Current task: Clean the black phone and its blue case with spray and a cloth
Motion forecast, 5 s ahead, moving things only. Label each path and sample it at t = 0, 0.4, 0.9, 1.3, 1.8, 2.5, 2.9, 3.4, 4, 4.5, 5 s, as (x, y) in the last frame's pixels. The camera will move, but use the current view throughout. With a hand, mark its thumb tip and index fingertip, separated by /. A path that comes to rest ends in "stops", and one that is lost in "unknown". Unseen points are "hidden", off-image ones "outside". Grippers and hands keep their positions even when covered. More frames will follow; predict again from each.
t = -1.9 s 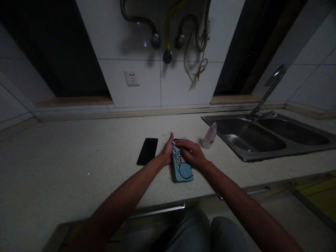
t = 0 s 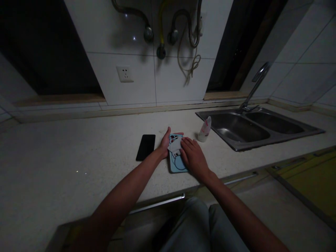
blue cartoon phone case: (177, 155) (178, 154) (176, 146) (176, 151) (174, 144) (176, 151) (176, 151) (175, 149) (176, 146) (186, 145) (181, 146)
small white cloth: (175, 146) (176, 142) (166, 167) (179, 160) (166, 153) (177, 167) (183, 166) (178, 162) (178, 158) (201, 159) (209, 159)
left hand: (170, 128)/(182, 132) (172, 128)/(184, 132) (169, 129)/(181, 132) (170, 129)/(183, 133) (170, 129)/(183, 131) (170, 129)/(182, 133) (170, 128)/(182, 133) (166, 131)/(177, 131) (166, 129)/(177, 133) (182, 133)/(180, 133) (179, 137)/(176, 134)
right hand: (181, 150)/(178, 142) (182, 146)/(177, 139) (173, 169)/(167, 162) (186, 162)/(181, 156) (170, 156)/(166, 148) (184, 171)/(179, 167) (192, 169)/(186, 167) (189, 167)/(182, 164) (186, 163)/(180, 159) (199, 155)/(201, 156) (211, 156)/(212, 157)

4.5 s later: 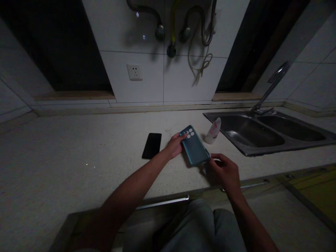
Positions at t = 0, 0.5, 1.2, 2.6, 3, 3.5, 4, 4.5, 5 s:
black phone with white back: (152, 146) (152, 146) (152, 146) (168, 142) (169, 142) (168, 139) (169, 143) (167, 140) (168, 144)
small white cloth: (208, 161) (217, 162) (211, 163) (198, 150) (174, 125) (165, 148) (169, 129) (165, 138) (167, 128)
left hand: (189, 134)/(187, 134) (186, 138)/(183, 134) (183, 142)/(180, 132) (171, 136)/(174, 138) (160, 128)/(175, 134) (157, 129)/(173, 133) (160, 130)/(176, 137) (157, 129)/(171, 133) (162, 130)/(174, 134)
right hand: (207, 157)/(208, 159) (218, 159)/(220, 160) (216, 159)/(215, 159) (200, 143)/(199, 143) (176, 126)/(174, 126) (168, 151)/(166, 153) (171, 133)/(165, 131) (167, 144)/(168, 146) (169, 137)/(164, 133)

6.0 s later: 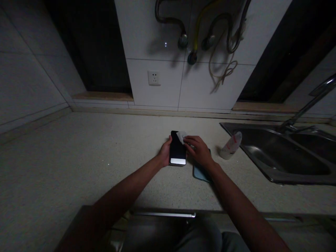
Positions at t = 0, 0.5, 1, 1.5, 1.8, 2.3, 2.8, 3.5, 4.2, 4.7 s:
black phone with white back: (178, 148) (177, 148) (175, 146) (176, 147) (180, 150) (182, 153) (179, 159) (177, 158) (178, 154) (180, 155)
small white cloth: (182, 137) (181, 142) (172, 155) (182, 147) (186, 141) (189, 137) (182, 137) (181, 141) (185, 140) (184, 142)
left hand: (172, 136)/(184, 141) (171, 136)/(182, 140) (168, 136)/(183, 140) (169, 136)/(183, 139) (173, 138)/(186, 142) (178, 140)/(191, 144) (182, 142)/(190, 149) (177, 139)/(183, 148) (182, 143)/(183, 146) (172, 138)/(185, 144)
right hand: (186, 144)/(182, 141) (182, 149)/(180, 149) (173, 163)/(173, 163) (182, 151)/(182, 153) (187, 143)/(186, 145) (191, 140)/(190, 140) (186, 145)/(183, 144) (181, 153)/(173, 150) (185, 148)/(181, 148) (186, 146)/(181, 144)

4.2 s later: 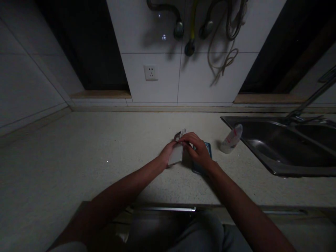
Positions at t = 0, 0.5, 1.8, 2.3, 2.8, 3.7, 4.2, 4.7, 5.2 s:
black phone with white back: (177, 149) (179, 150) (181, 153) (183, 156) (177, 147) (173, 144) (171, 143) (178, 147) (186, 159)
small white cloth: (182, 134) (182, 137) (178, 138) (179, 135) (174, 147) (176, 151) (182, 147) (173, 155) (192, 140)
left hand: (181, 139)/(182, 141) (170, 134)/(183, 139) (172, 133)/(186, 140) (174, 134)/(191, 142) (167, 132)/(182, 138) (163, 133)/(176, 134) (161, 134)/(176, 132) (170, 134)/(182, 141) (180, 137)/(195, 148)
right hand: (183, 143)/(178, 143) (184, 141)/(180, 140) (180, 144)/(175, 141) (183, 141)/(178, 137) (175, 158)/(168, 158) (178, 158)/(174, 158) (186, 151)/(182, 151) (173, 161)/(172, 162) (193, 141)/(191, 141)

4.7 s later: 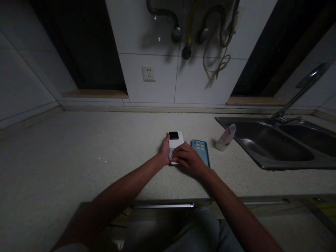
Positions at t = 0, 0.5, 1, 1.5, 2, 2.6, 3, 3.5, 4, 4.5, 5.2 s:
black phone with white back: (176, 146) (184, 157) (181, 152) (179, 148) (174, 144) (173, 143) (177, 138) (176, 142) (175, 140) (181, 147) (186, 152)
small white cloth: (173, 153) (190, 139) (183, 144) (178, 157) (178, 156) (181, 155) (191, 153) (186, 165) (188, 164) (207, 162) (230, 158)
left hand: (169, 134)/(181, 140) (179, 136)/(193, 147) (174, 134)/(186, 142) (171, 133)/(188, 141) (164, 133)/(176, 134) (166, 131)/(174, 134) (174, 131)/(176, 132) (175, 135)/(181, 134) (172, 133)/(178, 131) (177, 137)/(185, 135) (182, 141)/(185, 141)
right hand: (173, 159)/(171, 160) (191, 140)/(189, 140) (183, 148)/(182, 149) (178, 163)/(177, 163) (179, 162)/(177, 162) (178, 160)/(177, 155) (187, 150)/(187, 145) (180, 157)/(182, 159) (182, 154)/(183, 154) unknown

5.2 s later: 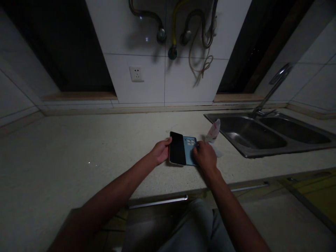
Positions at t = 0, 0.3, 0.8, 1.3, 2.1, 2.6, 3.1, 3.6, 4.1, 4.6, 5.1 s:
blue cartoon phone case: (191, 151) (189, 151) (188, 156) (183, 155) (183, 146) (186, 146) (186, 148) (186, 146) (182, 151) (179, 146) (177, 145)
black phone with white back: (177, 148) (176, 148) (177, 149) (177, 147) (182, 143) (183, 144) (183, 145) (183, 144) (180, 148) (177, 143) (176, 142)
left hand: (173, 138)/(176, 138) (171, 140)/(174, 138) (175, 143)/(175, 138) (177, 139)/(173, 131) (175, 137)/(172, 129) (179, 141)/(178, 143) (179, 142)/(177, 145) (180, 142)/(177, 145) (173, 134)/(171, 139) (168, 131)/(166, 137) (164, 131)/(164, 136)
right hand: (196, 147)/(195, 145) (195, 147)/(194, 144) (188, 146)/(188, 141) (184, 151)/(186, 143) (183, 148)/(182, 140) (185, 147)/(184, 142) (183, 149)/(184, 141) (181, 153)/(183, 138) (179, 157)/(180, 142) (179, 152)/(181, 143) (178, 153)/(180, 145)

